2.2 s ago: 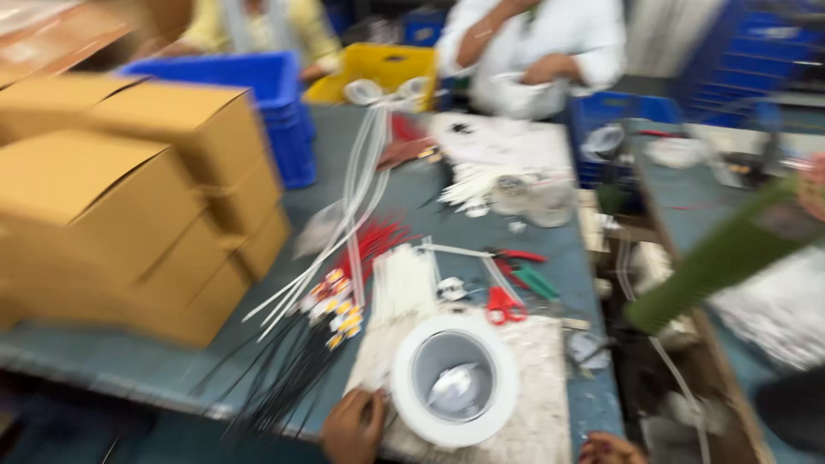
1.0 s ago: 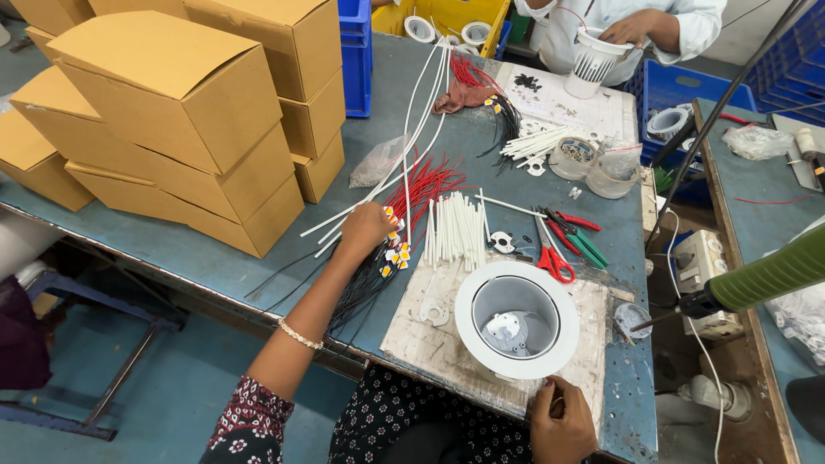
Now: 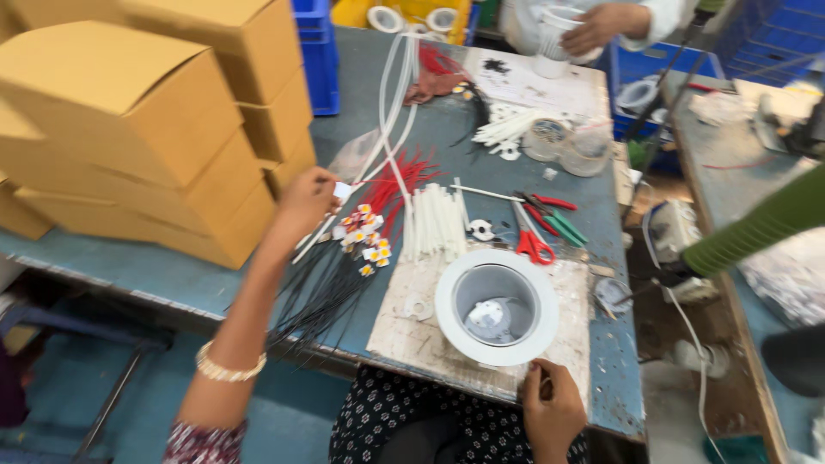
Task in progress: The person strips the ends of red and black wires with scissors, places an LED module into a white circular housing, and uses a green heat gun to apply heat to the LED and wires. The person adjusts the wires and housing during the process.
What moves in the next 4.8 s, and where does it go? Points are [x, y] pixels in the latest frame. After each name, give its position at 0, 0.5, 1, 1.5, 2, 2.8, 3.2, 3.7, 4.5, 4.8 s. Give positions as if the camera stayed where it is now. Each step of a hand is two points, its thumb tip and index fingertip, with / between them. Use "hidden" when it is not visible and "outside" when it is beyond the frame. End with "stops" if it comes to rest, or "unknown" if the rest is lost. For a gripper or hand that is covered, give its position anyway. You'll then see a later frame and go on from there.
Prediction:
LED module with red and black wires: [342, 191] [410, 259] [487, 337] [575, 426] [573, 421] [580, 400] [579, 397] [575, 400] stops
small white paste applicator stick: hidden hidden hidden hidden [622, 301] [627, 309] [640, 326] [589, 410] [577, 411] [576, 417]
left hand: [338, 184]/[339, 184] [498, 356]/[503, 354] unknown
right hand: [537, 365]/[538, 363] outside [631, 448]/[625, 433] [620, 308]/[620, 301] [628, 304]/[629, 297] [647, 315]/[642, 310] [663, 343]/[655, 335] [604, 436]/[607, 426] [589, 444]/[588, 427] [597, 457]/[595, 437]

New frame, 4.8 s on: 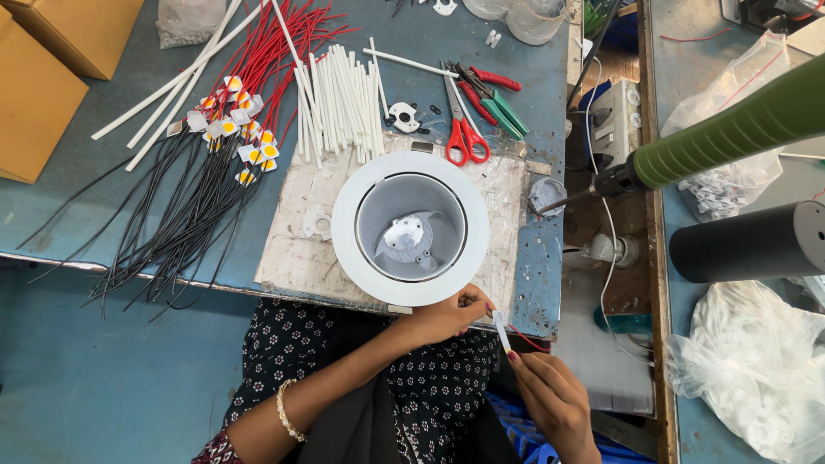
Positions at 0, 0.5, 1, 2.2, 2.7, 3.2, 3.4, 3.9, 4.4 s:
LED module with red and black wires: [498, 314] [503, 317] [502, 316] [503, 321] [507, 321] [505, 321] [505, 322] [507, 323] [500, 333]
small white paste applicator stick: [501, 333] [520, 328] [509, 329] [507, 341] [527, 334] [518, 335] [523, 338] [584, 273] [558, 223]
left hand: [489, 306]/[491, 315] [490, 312]/[493, 316] [492, 312]/[491, 316] [494, 315]/[490, 320] [494, 316]/[496, 321] [495, 315]/[497, 320] [497, 317]/[497, 321] [497, 319]/[498, 321] [489, 328]/[490, 329]
right hand: [518, 369]/[518, 353] [534, 353]/[538, 342] [522, 356]/[526, 346] [511, 371]/[518, 365] [546, 352]/[536, 347] [535, 352]/[526, 349] [539, 354]/[529, 353] [592, 298]/[588, 293] [561, 272]/[561, 252]

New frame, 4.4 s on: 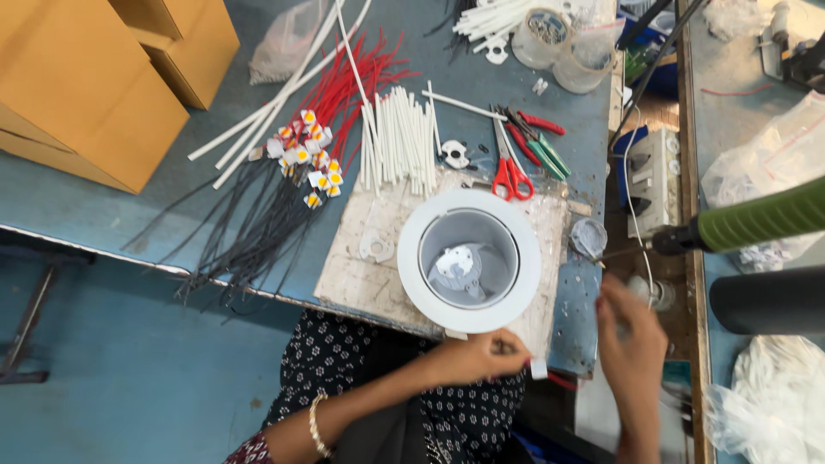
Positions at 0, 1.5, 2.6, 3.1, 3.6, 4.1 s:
white circular light housing: [468, 260] [468, 260] [468, 260] [490, 265] [478, 268] [478, 271]
LED module with red and black wires: [538, 369] hidden [462, 266] stops
white plastic LED holder ring: [376, 246] [376, 246] [381, 241] [478, 266] [465, 272] [464, 273]
left hand: [530, 364]/[529, 364] [456, 250]/[463, 223] [386, 253]/[368, 221] [457, 283]/[478, 257] [453, 261]/[460, 253] [461, 262]/[462, 252]
right hand: [602, 312]/[603, 291] [496, 288]/[479, 277] [489, 373]/[462, 351] [503, 311]/[499, 302] [504, 305]/[503, 292] [506, 306]/[505, 294]

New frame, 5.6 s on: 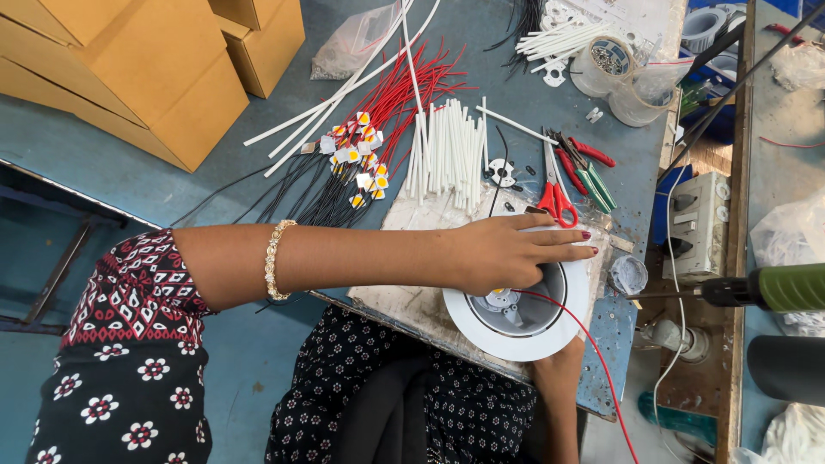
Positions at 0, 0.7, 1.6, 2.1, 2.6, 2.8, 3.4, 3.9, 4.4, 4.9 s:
left hand: [502, 283]/[503, 281] [493, 287]/[503, 281] [510, 284]/[498, 284] [509, 283]/[501, 285] [504, 284]/[498, 284] [506, 286]/[499, 285] [490, 287]/[491, 283] [481, 295]/[484, 300] [490, 298]/[489, 299] [483, 305]/[485, 300]
right hand: [532, 332]/[536, 317] [530, 330]/[535, 317] [530, 329]/[536, 315] [530, 331]/[532, 317] [528, 333]/[530, 319] [527, 333]/[529, 319] [489, 340]/[491, 320] [445, 337]/[466, 318] [454, 340]/[468, 320] [552, 312]/[558, 298]

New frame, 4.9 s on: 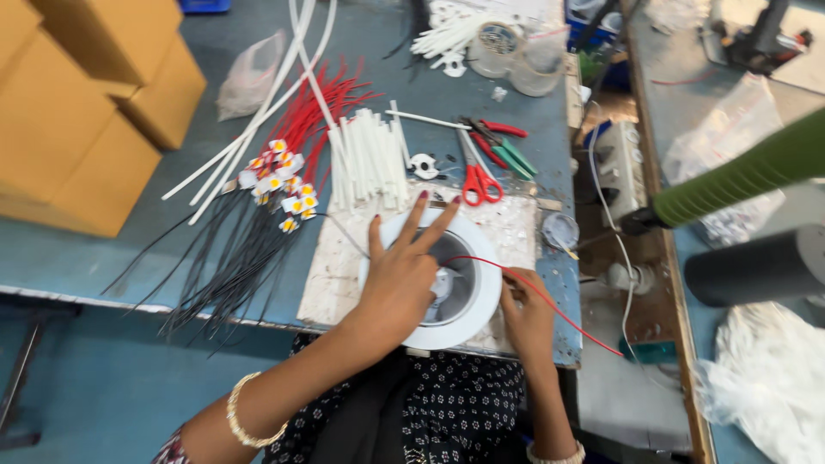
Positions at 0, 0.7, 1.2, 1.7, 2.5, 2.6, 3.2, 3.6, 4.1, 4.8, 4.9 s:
green electric screwdriver: [748, 171] [748, 171] [748, 171] [748, 171] [748, 171] [748, 171] [815, 257] [776, 201] [560, 177] [455, 192] [454, 190]
left hand: [423, 292]/[422, 287] [439, 300]/[437, 277] [437, 300]/[434, 279] [428, 299]/[421, 290] [428, 302]/[419, 294] [427, 302]/[418, 296] [423, 300]/[419, 295] [424, 294]/[424, 292] [427, 287]/[429, 289] stops
right hand: [498, 282]/[500, 268] [478, 260]/[478, 250] [518, 254]/[518, 242] [565, 253]/[559, 245] [574, 286]/[575, 264] [588, 287]/[600, 240] outside outside/[793, 186] [744, 202]/[572, 165] [580, 227]/[500, 157] [572, 232]/[496, 161]

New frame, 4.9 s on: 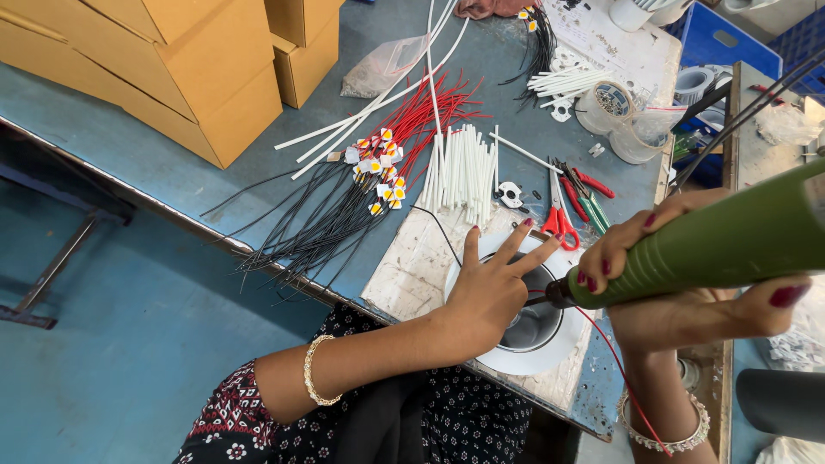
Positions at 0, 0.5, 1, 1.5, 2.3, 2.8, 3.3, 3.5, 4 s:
green electric screwdriver: [722, 240] [798, 256] outside outside outside outside outside outside outside
left hand: [502, 311]/[503, 313] [496, 309]/[499, 311] [495, 316]/[498, 296] outside/[593, 408] [612, 405]/[603, 332] [611, 402]/[606, 333] [610, 402]/[610, 337] [609, 396]/[611, 345] [598, 353]/[591, 322]
right hand: [790, 310]/[655, 219] outside/[706, 234] outside outside/[812, 328] outside outside/[772, 277] [819, 310]/[729, 250] [823, 310]/[733, 250] outside

